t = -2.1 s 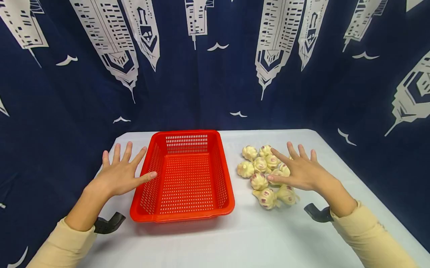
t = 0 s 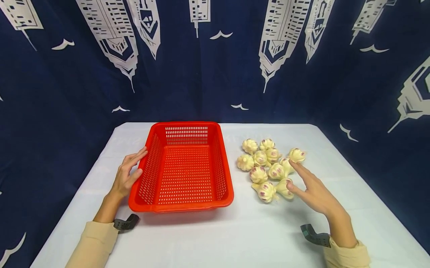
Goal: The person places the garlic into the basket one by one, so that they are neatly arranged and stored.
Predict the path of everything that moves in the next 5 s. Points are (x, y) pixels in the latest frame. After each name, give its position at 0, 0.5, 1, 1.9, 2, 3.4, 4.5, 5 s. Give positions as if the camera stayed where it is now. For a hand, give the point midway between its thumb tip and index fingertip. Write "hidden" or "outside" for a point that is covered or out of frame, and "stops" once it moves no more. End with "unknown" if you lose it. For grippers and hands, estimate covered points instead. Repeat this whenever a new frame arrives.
garlic bulb: (286, 189) (286, 189) (286, 189) (286, 191) (287, 189) (288, 179) (275, 166) (266, 163)
right hand: (293, 172) (291, 180) (287, 189) (292, 191) (293, 191) (293, 180) (279, 166) (272, 163)

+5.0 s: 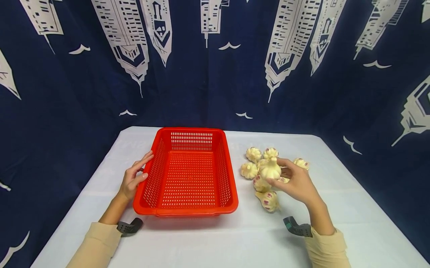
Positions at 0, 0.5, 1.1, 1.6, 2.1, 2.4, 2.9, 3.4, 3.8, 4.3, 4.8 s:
garlic bulb: (271, 170) (258, 164) (243, 159) (231, 154) (226, 148) (223, 144) (216, 138) (204, 134) (197, 133) (188, 129) (182, 133)
right hand: (276, 171) (263, 166) (248, 161) (236, 156) (231, 151) (229, 147) (221, 141) (209, 137) (202, 135) (192, 132) (186, 134)

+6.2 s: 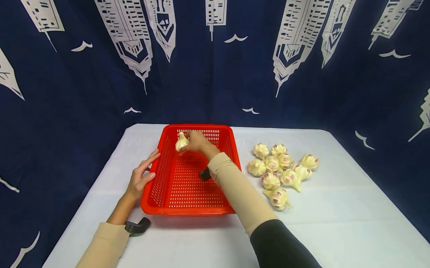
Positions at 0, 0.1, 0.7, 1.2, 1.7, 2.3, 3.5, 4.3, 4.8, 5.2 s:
right hand: (187, 145) (186, 147) (186, 152) (189, 148) (191, 131) (204, 131) (244, 140) (260, 158) (260, 163) (260, 165)

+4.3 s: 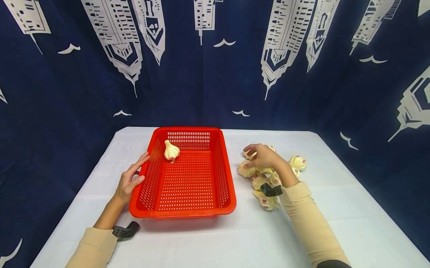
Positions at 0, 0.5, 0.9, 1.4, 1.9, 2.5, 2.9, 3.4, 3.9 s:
garlic bulb: (247, 170) (247, 170) (247, 170) (246, 169) (244, 167) (244, 158) (244, 156) (240, 148) (239, 145)
right hand: (249, 160) (249, 164) (250, 166) (249, 167) (249, 165) (246, 157) (246, 154) (242, 146) (243, 144)

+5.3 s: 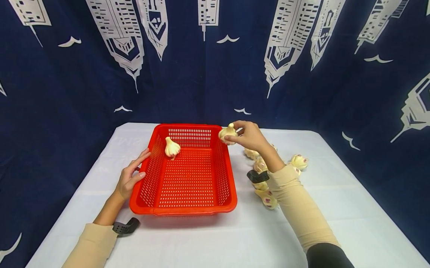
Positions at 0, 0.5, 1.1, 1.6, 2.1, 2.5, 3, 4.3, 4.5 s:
garlic bulb: (228, 136) (218, 136) (208, 137) (202, 137) (197, 136) (193, 134) (190, 136) (190, 146) (189, 146)
right hand: (232, 133) (223, 134) (213, 135) (206, 135) (201, 133) (198, 130) (195, 133) (195, 145) (194, 145)

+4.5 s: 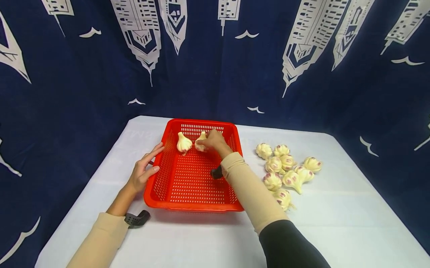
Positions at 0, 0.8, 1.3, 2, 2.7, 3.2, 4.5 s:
right hand: (207, 142) (207, 144) (207, 138) (213, 129) (224, 128) (232, 124) (256, 128)

